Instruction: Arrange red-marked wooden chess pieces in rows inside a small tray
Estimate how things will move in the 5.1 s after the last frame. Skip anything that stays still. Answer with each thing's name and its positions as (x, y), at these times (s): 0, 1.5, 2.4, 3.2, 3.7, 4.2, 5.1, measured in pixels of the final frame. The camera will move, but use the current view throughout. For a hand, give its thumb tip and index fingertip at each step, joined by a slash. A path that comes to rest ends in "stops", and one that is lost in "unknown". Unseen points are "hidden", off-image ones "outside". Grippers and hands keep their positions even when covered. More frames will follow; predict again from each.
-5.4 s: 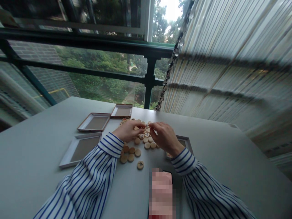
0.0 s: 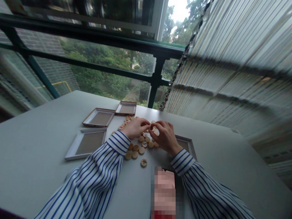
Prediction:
round wooden chess piece: (151, 127) (162, 133) (174, 137) (183, 139) stops
left hand: (151, 126)/(152, 126) (162, 132)/(164, 132) (174, 137)/(174, 136) (183, 138)/(182, 136) (184, 137)/(183, 136) (184, 138)/(183, 137) (185, 140)/(183, 139)
right hand: (151, 130)/(151, 126) (180, 132)/(177, 130) (189, 138)/(185, 139) (189, 140)/(186, 140) (187, 140)/(183, 138) (187, 140)/(183, 140) (185, 142)/(182, 142)

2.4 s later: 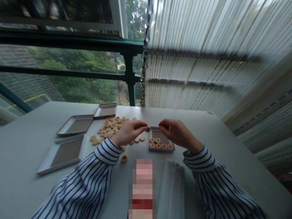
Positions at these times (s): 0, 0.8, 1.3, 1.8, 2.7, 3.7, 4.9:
round wooden chess piece: (148, 129) (159, 129) (159, 128) (159, 129) (158, 129) (157, 129) (163, 134)
left hand: (148, 128)/(150, 127) (158, 128)/(159, 126) (158, 127)/(159, 126) (159, 128)/(160, 127) (159, 129)/(159, 128) (159, 129)/(157, 127) (151, 129)/(152, 126)
right hand: (162, 127)/(159, 128) (162, 129)/(161, 129) (161, 129)/(159, 128) (161, 129)/(159, 129) (159, 131)/(158, 131) (161, 132)/(157, 131) (164, 136)/(163, 135)

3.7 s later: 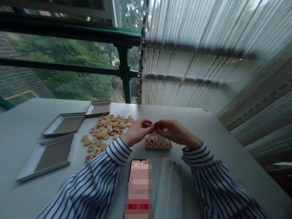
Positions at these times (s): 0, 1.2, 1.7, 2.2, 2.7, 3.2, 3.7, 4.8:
round wooden chess piece: (154, 127) (160, 132) (160, 136) (160, 137) (160, 138) (160, 138) (160, 138) hidden
left hand: (155, 127)/(154, 125) (147, 127)/(148, 124) (146, 130)/(148, 126) stops
right hand: (157, 131)/(153, 129) (160, 134)/(160, 133) (161, 137)/(161, 138) (162, 139)/(162, 139) (163, 139)/(161, 140) (164, 140)/(162, 141) (164, 139)/(162, 141) (159, 139)/(158, 141)

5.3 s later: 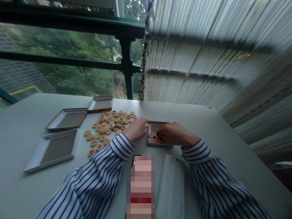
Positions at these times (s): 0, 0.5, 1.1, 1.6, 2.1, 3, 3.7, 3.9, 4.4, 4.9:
left hand: (148, 126)/(150, 122) (144, 118)/(144, 114) (132, 105)/(130, 104) (128, 103)/(127, 100) (120, 108)/(120, 106) (108, 124)/(109, 121) (118, 127)/(117, 123) (119, 126)/(118, 123) stops
right hand: (161, 135)/(160, 138) (167, 120)/(165, 120) (164, 119)/(161, 113) (162, 120)/(158, 116) (160, 122)/(156, 118) (154, 127)/(150, 124) (129, 122)/(129, 122) (130, 121)/(128, 120) (128, 124)/(125, 122) (129, 124)/(126, 122)

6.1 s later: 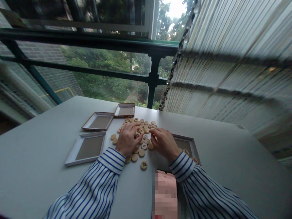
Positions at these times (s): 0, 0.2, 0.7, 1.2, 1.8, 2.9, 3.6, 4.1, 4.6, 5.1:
round wooden chess piece: (138, 134) (138, 135) (137, 136) (138, 135) (138, 136) (156, 141) (167, 143) (181, 140) (185, 137) (187, 137)
left hand: (142, 133)/(141, 129) (142, 133)/(141, 129) (142, 134)/(142, 129) (143, 135)/(142, 130) (144, 136)/(143, 131) (155, 145)/(155, 139) (168, 147)/(168, 141) (182, 145)/(181, 137) (187, 140)/(186, 133) (188, 142)/(187, 137)
right hand: (152, 136)/(149, 133) (152, 136)/(149, 133) (153, 136)/(149, 133) (152, 135)/(148, 133) (159, 135)/(154, 131) (177, 143)/(172, 138) (191, 138)/(185, 135) (196, 135)/(190, 132) (199, 135)/(192, 132) (196, 137)/(190, 136)

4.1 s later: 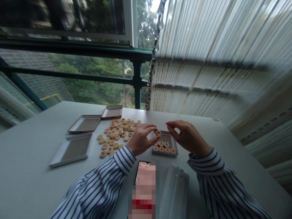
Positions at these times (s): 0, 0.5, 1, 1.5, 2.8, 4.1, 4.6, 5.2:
round wooden chess piece: (158, 133) (162, 130) stops
left hand: (159, 137)/(159, 131) (163, 133)/(163, 127) (164, 134)/(164, 130) (164, 135)/(165, 129) (164, 137)/(163, 130) (163, 132)/(166, 131) (163, 131)/(164, 129) (163, 130)/(164, 129)
right hand: (169, 127)/(165, 125) (172, 127)/(168, 125) (170, 129)/(167, 129) (168, 130)/(165, 131) (166, 132)/(165, 132) (166, 131)/(164, 131) (166, 132)/(163, 131) (164, 135)/(162, 130)

